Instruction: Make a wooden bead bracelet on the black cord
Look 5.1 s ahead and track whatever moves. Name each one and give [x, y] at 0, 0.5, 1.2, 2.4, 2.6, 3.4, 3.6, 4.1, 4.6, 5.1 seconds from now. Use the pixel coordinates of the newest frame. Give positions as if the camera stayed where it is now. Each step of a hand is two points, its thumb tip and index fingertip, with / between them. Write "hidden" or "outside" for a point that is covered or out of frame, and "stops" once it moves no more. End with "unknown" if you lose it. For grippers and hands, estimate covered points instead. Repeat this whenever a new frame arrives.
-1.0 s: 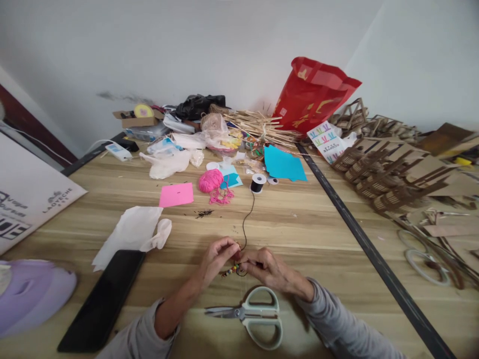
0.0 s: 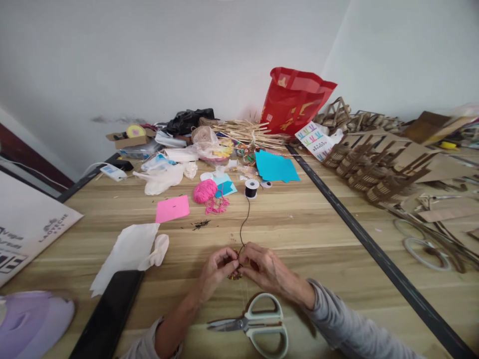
wooden bead bracelet: [237, 272] [236, 272] [236, 277] [222, 265] [222, 262] [219, 256] [219, 255] [219, 253] [217, 252] [221, 252]
white-handled scissors: [249, 324] [249, 324] [249, 324] [270, 301] [258, 259] [234, 245] [233, 244] [230, 242] [238, 236] [256, 240]
black cord: [241, 236] [241, 237] [240, 237] [232, 242] [231, 241] [235, 223] [235, 223] [236, 222] [238, 221] [233, 230]
left hand: [241, 262]/[236, 265] [242, 263]/[236, 263] [244, 268]/[237, 267] [226, 250]/[225, 249] [223, 247]/[222, 245] [216, 241]/[216, 240] [215, 240]/[216, 238] [215, 238]/[214, 237] [216, 238]/[214, 237] [220, 243]/[218, 240]
right hand: [240, 269]/[242, 271] [239, 263]/[241, 265] [242, 262]/[244, 266] [279, 318]/[253, 294] [263, 287]/[246, 253] [235, 261]/[226, 239] [233, 258]/[225, 239] [229, 254]/[221, 239] [237, 247]/[231, 234] [261, 252]/[247, 241]

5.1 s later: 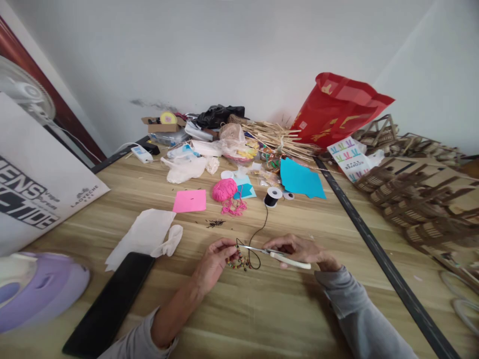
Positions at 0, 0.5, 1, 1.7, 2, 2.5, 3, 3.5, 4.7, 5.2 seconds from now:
white-handled scissors: [275, 255] [273, 259] [272, 258] [269, 257] [269, 256] [267, 255] [266, 255] [266, 257] [262, 257] [261, 254]
right hand: [279, 270]/[263, 253] [278, 274]/[260, 254] [276, 272]/[258, 254] [272, 270]/[256, 255] [269, 266]/[256, 254] [267, 267]/[255, 255] [268, 268]/[254, 253] [267, 269]/[254, 252] [262, 263]/[255, 262] [260, 258]/[254, 257]

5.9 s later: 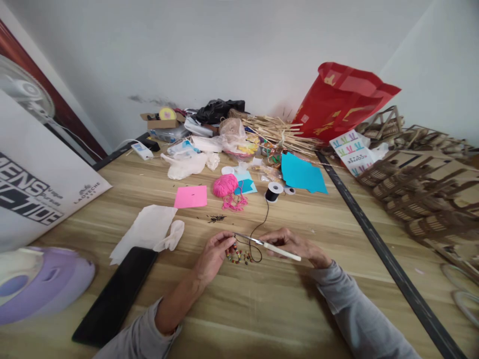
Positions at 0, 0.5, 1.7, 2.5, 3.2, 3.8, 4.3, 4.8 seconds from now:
wooden bead bracelet: [232, 253] [233, 255] [235, 257] [231, 245] [216, 241] [216, 242] [222, 244] [260, 265]
white-handled scissors: [267, 246] hidden [262, 250] [275, 232] [260, 299] stops
black cord: [252, 233] [253, 233] [253, 232] [250, 238] [250, 238] [251, 239] [260, 245] [266, 236]
left hand: [236, 240]/[235, 237] [237, 241]/[235, 240] [242, 247]/[241, 244] [231, 237]/[230, 234] [218, 227]/[218, 227] [221, 230]/[220, 228] [226, 233]/[225, 231] [255, 249]/[257, 249]

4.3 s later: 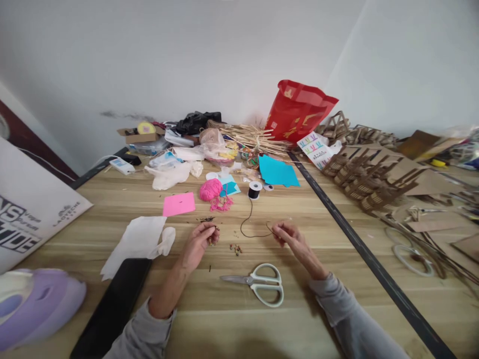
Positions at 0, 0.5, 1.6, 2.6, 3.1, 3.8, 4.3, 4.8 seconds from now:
wooden bead bracelet: [213, 235] [245, 244] [301, 260] [305, 255] stops
black cord: [246, 235] [248, 224] [248, 224] [254, 237] [255, 236] [255, 237] [257, 237] [258, 234]
left hand: [216, 229]/[215, 228] [241, 236]/[243, 236] [207, 246]/[209, 253] [202, 248]/[205, 254] [228, 244]/[231, 246] [240, 256]/[244, 256] [252, 243]/[255, 248] [250, 235]/[251, 240]
right hand: [274, 229]/[275, 234] [248, 249]/[245, 243] [286, 240]/[285, 242] [263, 244]/[262, 250] [264, 245]/[261, 248] [278, 244]/[277, 248] [266, 252]/[267, 252] [270, 238]/[270, 242]

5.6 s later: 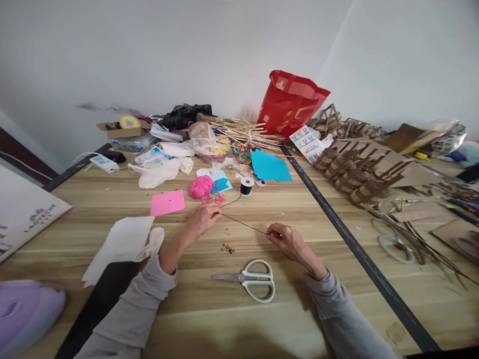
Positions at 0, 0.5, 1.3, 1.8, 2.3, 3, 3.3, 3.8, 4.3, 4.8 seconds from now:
black cord: [243, 223] [247, 221] [214, 213] [213, 215] [214, 219] [212, 216] [215, 214] [231, 224] [233, 216] [231, 221]
left hand: [220, 214]/[223, 218] [216, 213]/[216, 219] [246, 232]/[250, 221] [236, 231]/[238, 234] [234, 234]/[233, 240] [240, 234]/[245, 232] [230, 227]/[236, 216] [227, 227]/[228, 230] [217, 221]/[219, 225] [213, 224]/[218, 227]
right hand: [269, 235]/[269, 238] [280, 228]/[281, 234] [249, 228]/[249, 233] [243, 232]/[243, 237] [241, 233]/[242, 239] [234, 229]/[233, 240] [245, 218]/[236, 227] [248, 214]/[239, 222] [257, 210]/[253, 220] [262, 210]/[261, 214]

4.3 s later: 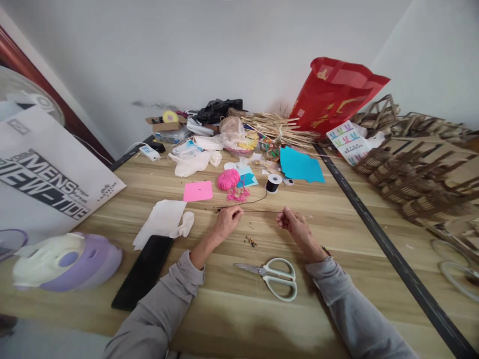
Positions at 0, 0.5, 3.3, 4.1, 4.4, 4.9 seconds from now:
black cord: [258, 210] [256, 215] [258, 236] [269, 232] [269, 232] [246, 225]
left hand: [242, 213]/[243, 218] [238, 216]/[243, 219] [252, 225]/[255, 225] [205, 206]/[216, 203] [213, 228]/[224, 204] [226, 244]/[227, 210]
right hand: [285, 208]/[279, 218] [290, 208]/[288, 213] unknown

